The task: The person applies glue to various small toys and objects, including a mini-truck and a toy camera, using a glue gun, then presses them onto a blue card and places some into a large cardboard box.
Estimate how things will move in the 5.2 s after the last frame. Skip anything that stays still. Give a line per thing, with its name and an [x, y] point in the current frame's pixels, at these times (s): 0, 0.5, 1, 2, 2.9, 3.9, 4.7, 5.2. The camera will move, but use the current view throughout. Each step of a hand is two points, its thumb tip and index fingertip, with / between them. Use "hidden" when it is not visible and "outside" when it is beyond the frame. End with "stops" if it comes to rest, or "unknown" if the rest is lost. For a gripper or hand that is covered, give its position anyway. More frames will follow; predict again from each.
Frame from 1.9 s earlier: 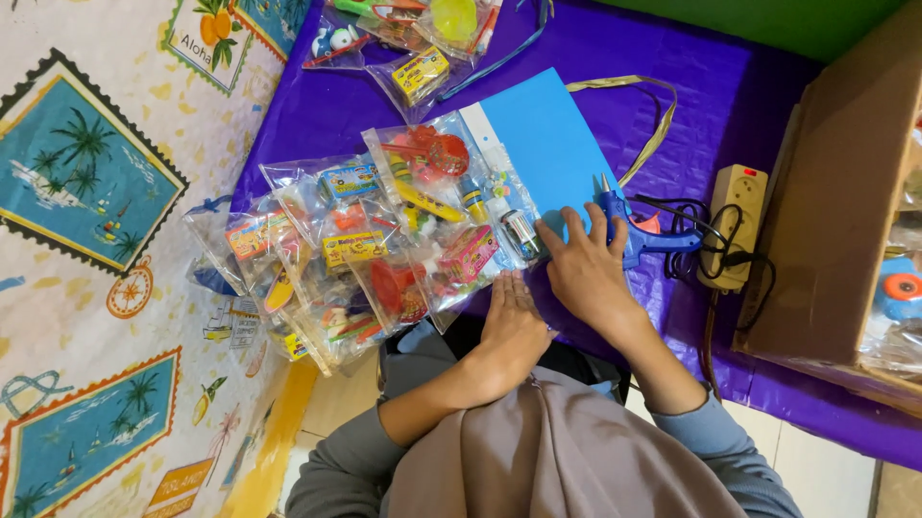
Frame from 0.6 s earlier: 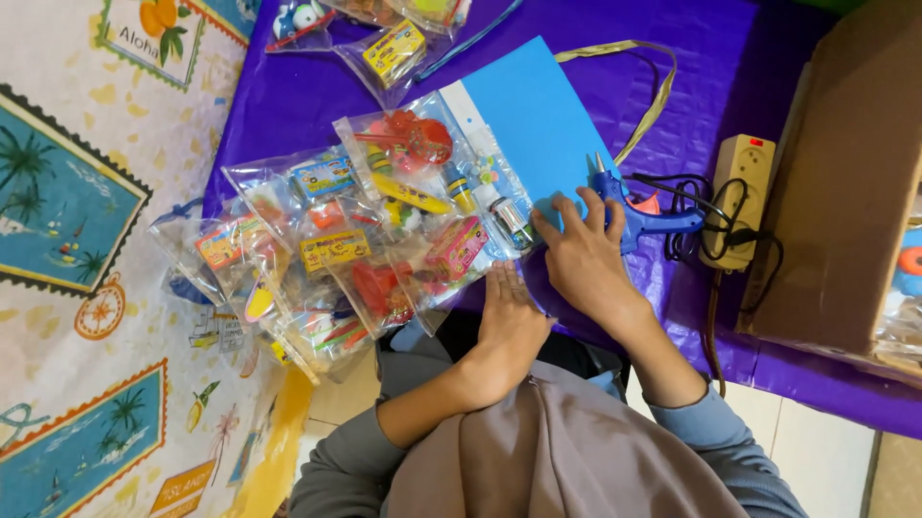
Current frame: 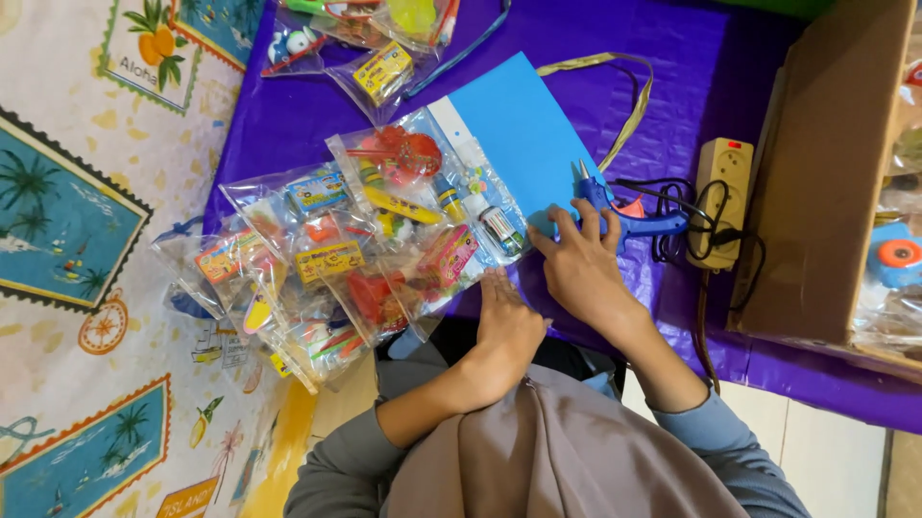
left hand: [551, 322]/[511, 286] [540, 333]/[514, 286] [540, 319]/[559, 276] [445, 197]/[449, 160] [487, 172]/[486, 143] [504, 186]/[502, 157] [513, 229]/[509, 205] [507, 229]/[508, 205]
right hand: [559, 258]/[536, 236] [549, 258]/[536, 236] [618, 254]/[617, 231] [558, 247]/[551, 221] [800, 211]/[825, 174] [729, 233]/[742, 192] [556, 258]/[527, 218] [554, 254]/[530, 222]

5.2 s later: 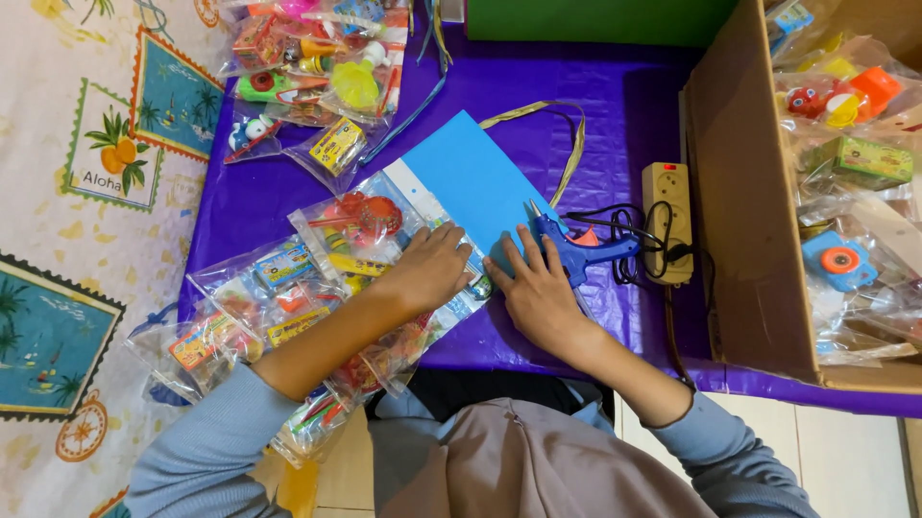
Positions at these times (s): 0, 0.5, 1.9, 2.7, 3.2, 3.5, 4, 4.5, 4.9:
left hand: [469, 274]/[467, 250] [476, 273]/[469, 254] [537, 227]/[531, 208] [777, 227]/[838, 189] [727, 229]/[812, 192] [747, 208]/[815, 193] [741, 207]/[818, 191] [730, 206]/[808, 191] [724, 220]/[808, 198]
right hand: [516, 292]/[489, 265] [518, 294]/[491, 265] [561, 303]/[538, 265] [864, 266]/[858, 259] [751, 285]/[719, 267] [772, 251]/[756, 240] [764, 255]/[725, 248] [800, 230]/[813, 193] [753, 242]/[751, 253]

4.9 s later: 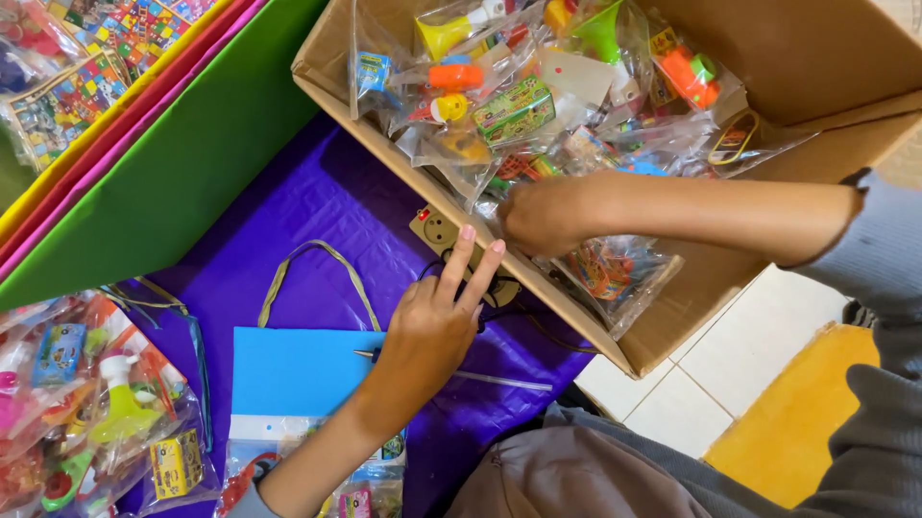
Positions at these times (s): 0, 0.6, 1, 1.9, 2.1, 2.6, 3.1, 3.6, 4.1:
clear packet of small multicolored toys: hidden hidden hidden [489, 293] [458, 360] [302, 412] [343, 416] [380, 472] [374, 482]
left hand: [473, 294]/[502, 249] [472, 291]/[504, 247] [469, 290]/[503, 247] [464, 340]/[435, 268] [438, 378]/[429, 344] [335, 450]/[302, 418] [371, 435]/[349, 405] [318, 462]/[276, 438] [349, 465]/[353, 453]
right hand: [522, 245]/[532, 244] [531, 230]/[530, 208] [532, 227]/[526, 212] [504, 289]/[455, 273] [476, 358]/[389, 325] [419, 453]/[411, 428] [376, 427]/[379, 422] [415, 455]/[411, 461] [387, 455]/[379, 452]

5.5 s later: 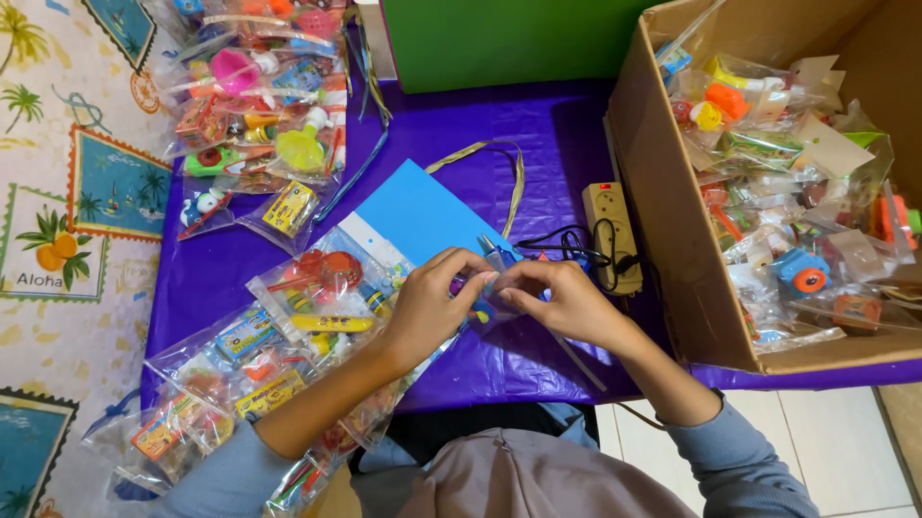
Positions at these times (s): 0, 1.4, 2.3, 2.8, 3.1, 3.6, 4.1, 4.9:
clear packet of small multicolored toys: [487, 296] [487, 310] [479, 295] [477, 291] [475, 299] [474, 301] [467, 301] [430, 307]
left hand: [489, 274]/[490, 273] [469, 280]/[471, 275] [461, 269]/[463, 263] [463, 270]/[464, 258] [461, 266]/[466, 270] [461, 266]/[463, 257] [448, 270]/[456, 271] [409, 260]/[418, 265]
right hand: [499, 293]/[496, 291] [501, 271]/[498, 287] [484, 300]/[491, 299] [478, 307]/[481, 296] [477, 315]/[479, 303] [476, 314]/[474, 308] [469, 320]/[468, 313] [565, 289]/[535, 260]

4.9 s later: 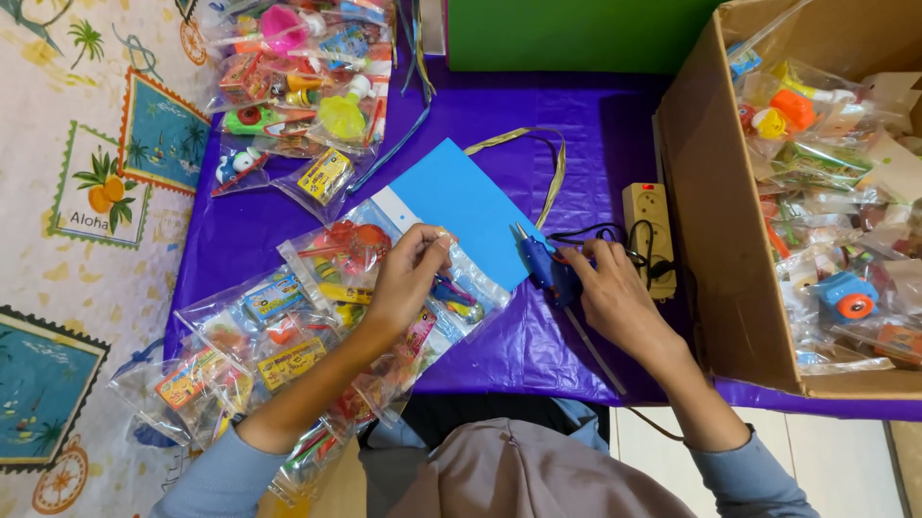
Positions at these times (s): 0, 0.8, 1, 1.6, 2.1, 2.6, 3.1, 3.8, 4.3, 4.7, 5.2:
blue hot glue gun: [550, 269] [535, 271] [536, 273] [506, 269] [505, 266] [504, 264] [504, 263] [505, 263] [505, 263] [507, 265] [511, 269]
clear packet of small multicolored toys: [458, 291] [424, 290] [419, 346] [465, 374] hidden hidden hidden hidden hidden hidden hidden
left hand: [442, 240]/[450, 246] [406, 249]/[410, 251] [416, 307]/[419, 297] [469, 333]/[467, 310] [498, 344]/[489, 311] stops
right hand: [593, 287]/[566, 255] [566, 294]/[547, 256] [552, 298]/[542, 265] [523, 284]/[527, 261] [527, 282]/[525, 256] [528, 280]/[526, 255] [529, 279]/[527, 255] [528, 281]/[527, 257] [528, 281]/[526, 257] [531, 282]/[528, 257] [533, 287]/[530, 261]

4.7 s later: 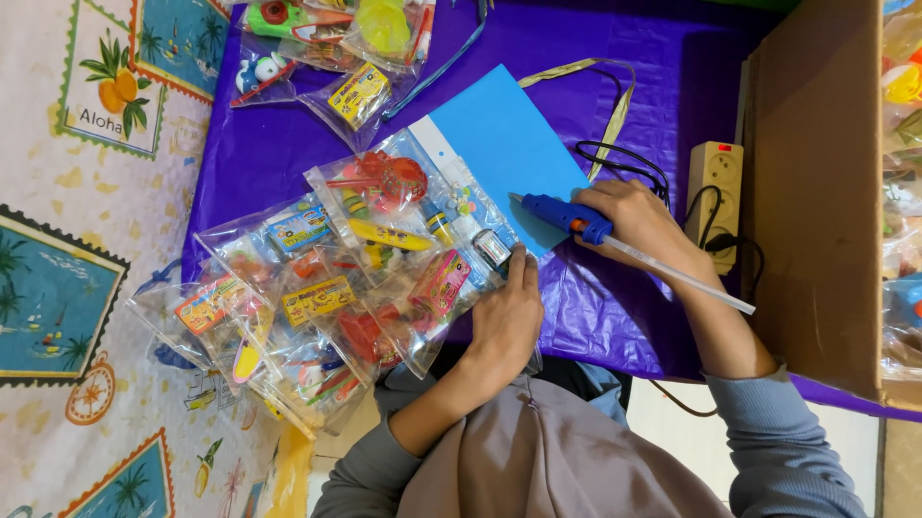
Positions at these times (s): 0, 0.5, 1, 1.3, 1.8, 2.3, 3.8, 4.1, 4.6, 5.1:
blue hot glue gun: [568, 217] [573, 222] [576, 228] [576, 230] [575, 223] [565, 217] [575, 231] [576, 235] [574, 242] [572, 250]
right hand: [573, 237]/[575, 209] [576, 243]/[577, 214] [580, 246]/[582, 220] [579, 250]/[584, 222] [578, 239]/[581, 214] [569, 231]/[573, 208] [582, 249]/[580, 220] [585, 255]/[582, 222] [584, 253]/[583, 226] [579, 260]/[580, 234]

